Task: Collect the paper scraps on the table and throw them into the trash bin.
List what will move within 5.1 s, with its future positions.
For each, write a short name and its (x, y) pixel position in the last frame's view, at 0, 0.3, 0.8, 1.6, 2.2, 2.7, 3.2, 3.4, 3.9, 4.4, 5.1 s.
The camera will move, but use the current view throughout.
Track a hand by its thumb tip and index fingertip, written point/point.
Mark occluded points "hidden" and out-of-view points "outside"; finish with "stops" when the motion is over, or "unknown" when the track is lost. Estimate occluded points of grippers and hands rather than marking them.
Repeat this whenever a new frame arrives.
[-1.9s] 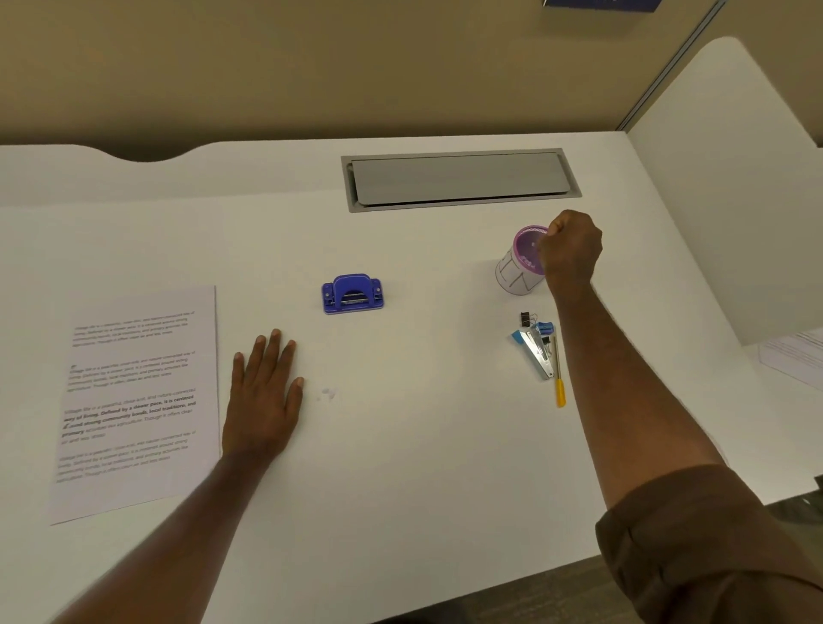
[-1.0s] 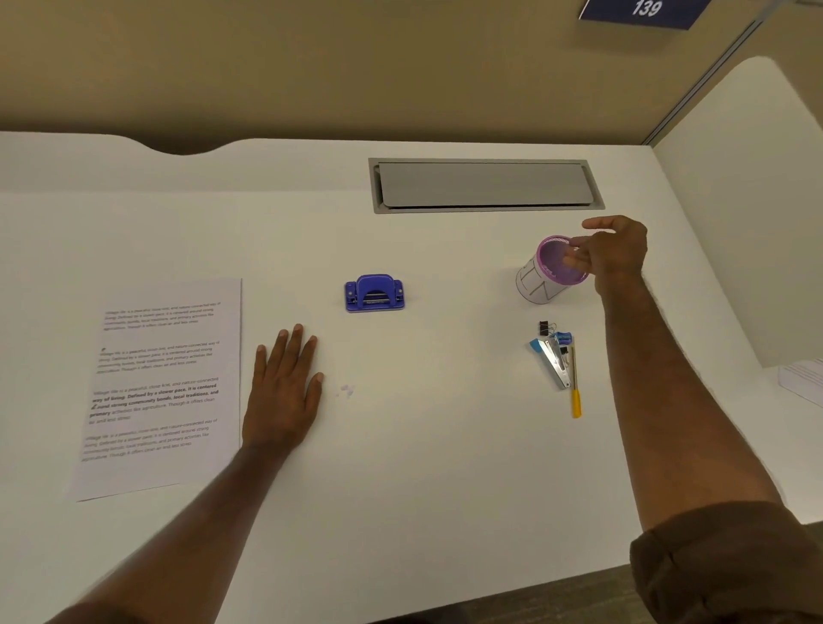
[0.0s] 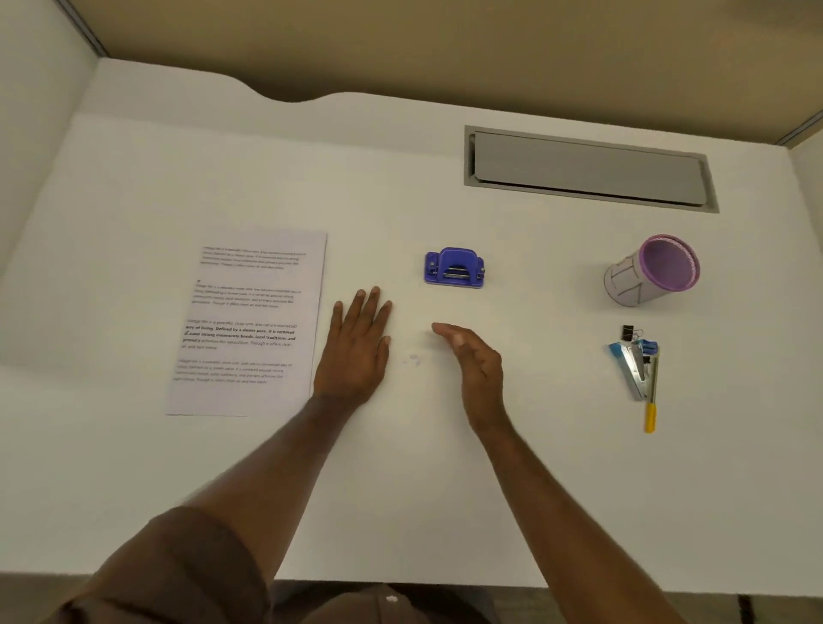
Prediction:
small white paper scraps: (417, 360) (417, 360) (417, 360) (422, 364) (426, 368) (433, 362) hidden hidden hidden hidden hidden
right hand: (455, 339)/(435, 331) (424, 333)/(396, 334) (426, 373)/(399, 385) (431, 351)/(414, 368) (432, 371)/(429, 367) (417, 359)/(423, 350) (411, 371)/(410, 363) (423, 385)/(414, 370) (416, 351)/(413, 356) (561, 285)/(572, 285) (705, 253)/(699, 249)

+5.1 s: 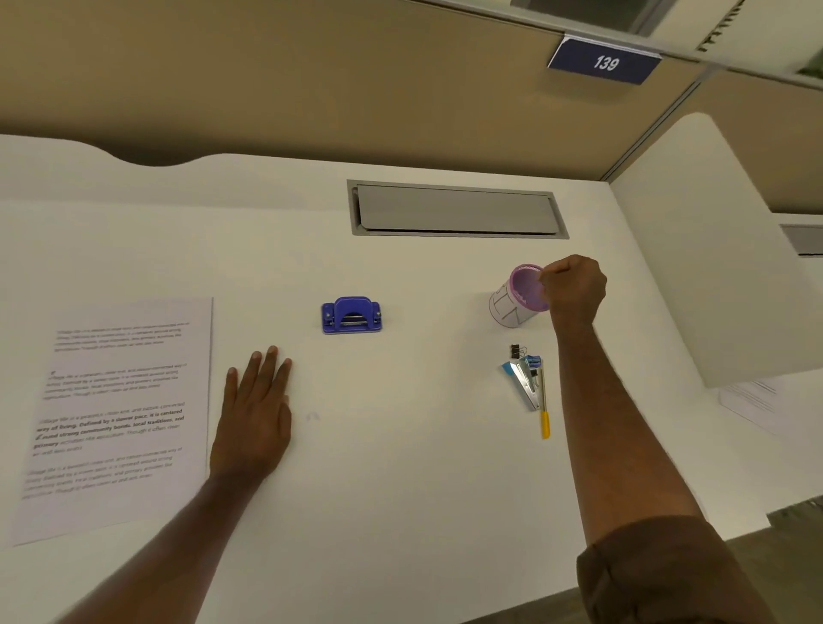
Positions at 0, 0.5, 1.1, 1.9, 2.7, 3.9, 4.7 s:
right hand: (555, 277)/(551, 274) (390, 368)/(385, 368) (315, 418)/(308, 410) (338, 408)/(328, 406) (543, 282)/(537, 289) (397, 364)/(388, 357) (328, 413)/(324, 414)

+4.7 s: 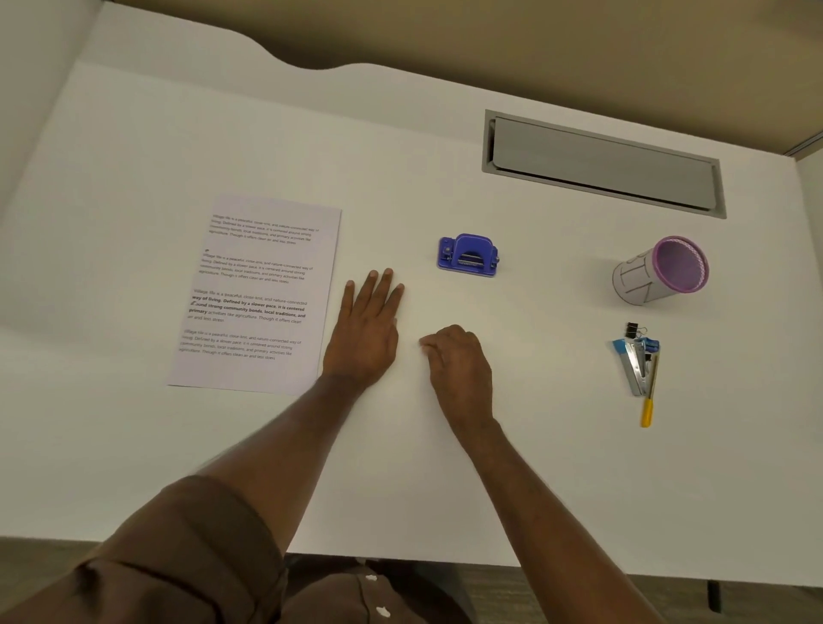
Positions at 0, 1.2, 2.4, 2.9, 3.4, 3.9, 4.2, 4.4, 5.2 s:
right hand: (433, 344)/(427, 344) (426, 346)/(427, 349) (433, 371)/(426, 359) (438, 336)/(432, 341) (622, 266)/(621, 265) (705, 249)/(707, 264) (697, 253)/(701, 269) (637, 261)/(628, 259) (425, 337)/(429, 343)

